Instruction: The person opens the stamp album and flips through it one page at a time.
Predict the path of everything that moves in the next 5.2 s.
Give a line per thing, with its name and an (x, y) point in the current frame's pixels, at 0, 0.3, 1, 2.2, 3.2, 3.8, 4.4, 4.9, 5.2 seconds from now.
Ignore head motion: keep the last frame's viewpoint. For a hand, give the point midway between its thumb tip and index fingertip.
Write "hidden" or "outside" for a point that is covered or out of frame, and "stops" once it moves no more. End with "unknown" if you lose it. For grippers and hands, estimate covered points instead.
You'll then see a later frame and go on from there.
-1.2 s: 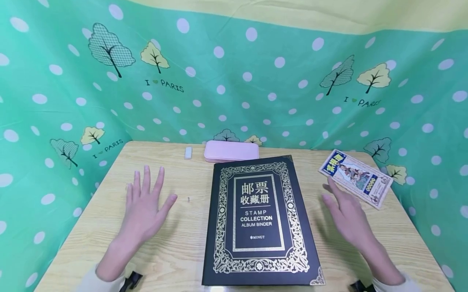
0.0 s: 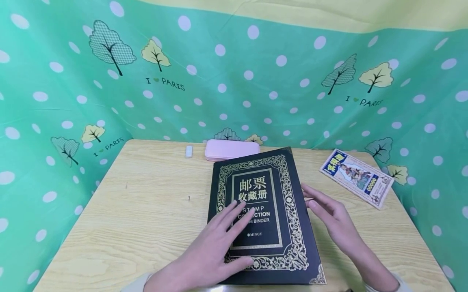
black stamp album binder: (259, 216) (255, 213) (247, 207) (230, 210) (198, 222) (202, 221) (206, 221) (210, 219) (211, 219)
left hand: (252, 234) (266, 243) (293, 264) (245, 249) (113, 195) (91, 208) (121, 211) (140, 211) (146, 211)
right hand: (305, 194) (304, 191) (305, 198) (277, 227) (280, 231) (284, 230) (285, 231) (288, 228) (290, 223)

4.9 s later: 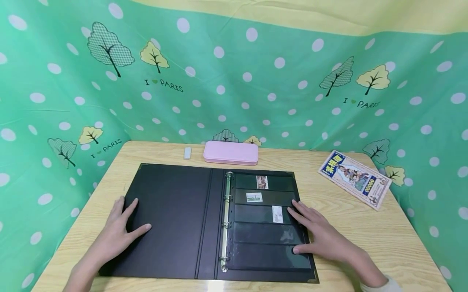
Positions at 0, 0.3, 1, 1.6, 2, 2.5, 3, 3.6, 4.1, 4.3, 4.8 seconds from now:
left hand: (138, 213) (144, 213) (176, 219) unknown
right hand: (287, 230) (289, 224) (293, 195) (287, 192) (286, 194) (285, 194) (284, 195) (288, 190) (296, 187) (299, 195) (303, 209)

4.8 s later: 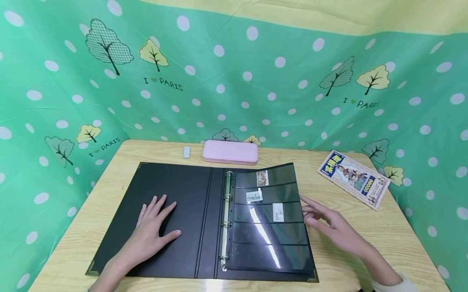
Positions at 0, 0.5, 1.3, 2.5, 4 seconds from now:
black album page with brown and white stamps: (268, 216) (265, 215) (247, 215) (230, 216) (200, 210)
left hand: (175, 220) (191, 225) (218, 205) (209, 200) (171, 187)
right hand: (302, 209) (291, 214) (267, 217) (274, 212) (281, 227)

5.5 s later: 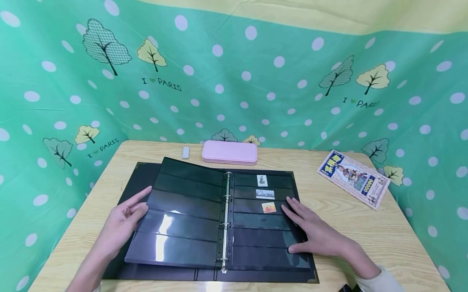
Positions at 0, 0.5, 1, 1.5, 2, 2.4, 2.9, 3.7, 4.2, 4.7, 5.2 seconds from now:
left hand: (144, 197) (151, 208) (153, 210) (157, 213) stops

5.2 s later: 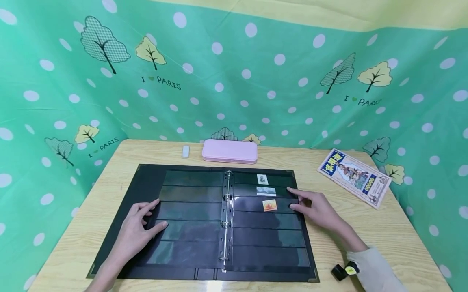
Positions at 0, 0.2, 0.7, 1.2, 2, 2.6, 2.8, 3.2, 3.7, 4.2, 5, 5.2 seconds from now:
black album page with white, grey and orange stamps: (267, 219) (268, 219) (269, 218) (269, 215) (257, 211) (241, 209) (237, 208) (222, 208) (206, 208) (201, 208) stops
left hand: (158, 214) (159, 214) (158, 213) (164, 210) (221, 207) (227, 190) (222, 187) (214, 192) (188, 193) (178, 198) (173, 202) (173, 199)
right hand: (287, 199) (289, 196) (301, 200) (303, 197) (296, 190) (281, 207) (274, 211) (265, 217) (285, 205) (292, 194) (282, 212) (282, 211)

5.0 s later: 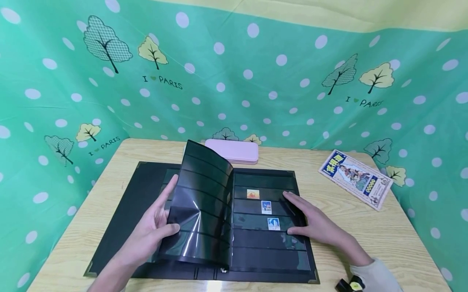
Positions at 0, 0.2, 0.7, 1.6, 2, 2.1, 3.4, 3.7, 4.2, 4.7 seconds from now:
black album page with white, grey and orange stamps: (200, 208) (199, 208) (189, 208) (183, 215) (183, 216) (184, 217) (189, 220) stops
left hand: (174, 201) (173, 199) (155, 202) (143, 212) (145, 215) (146, 217) (158, 219) (163, 218) stops

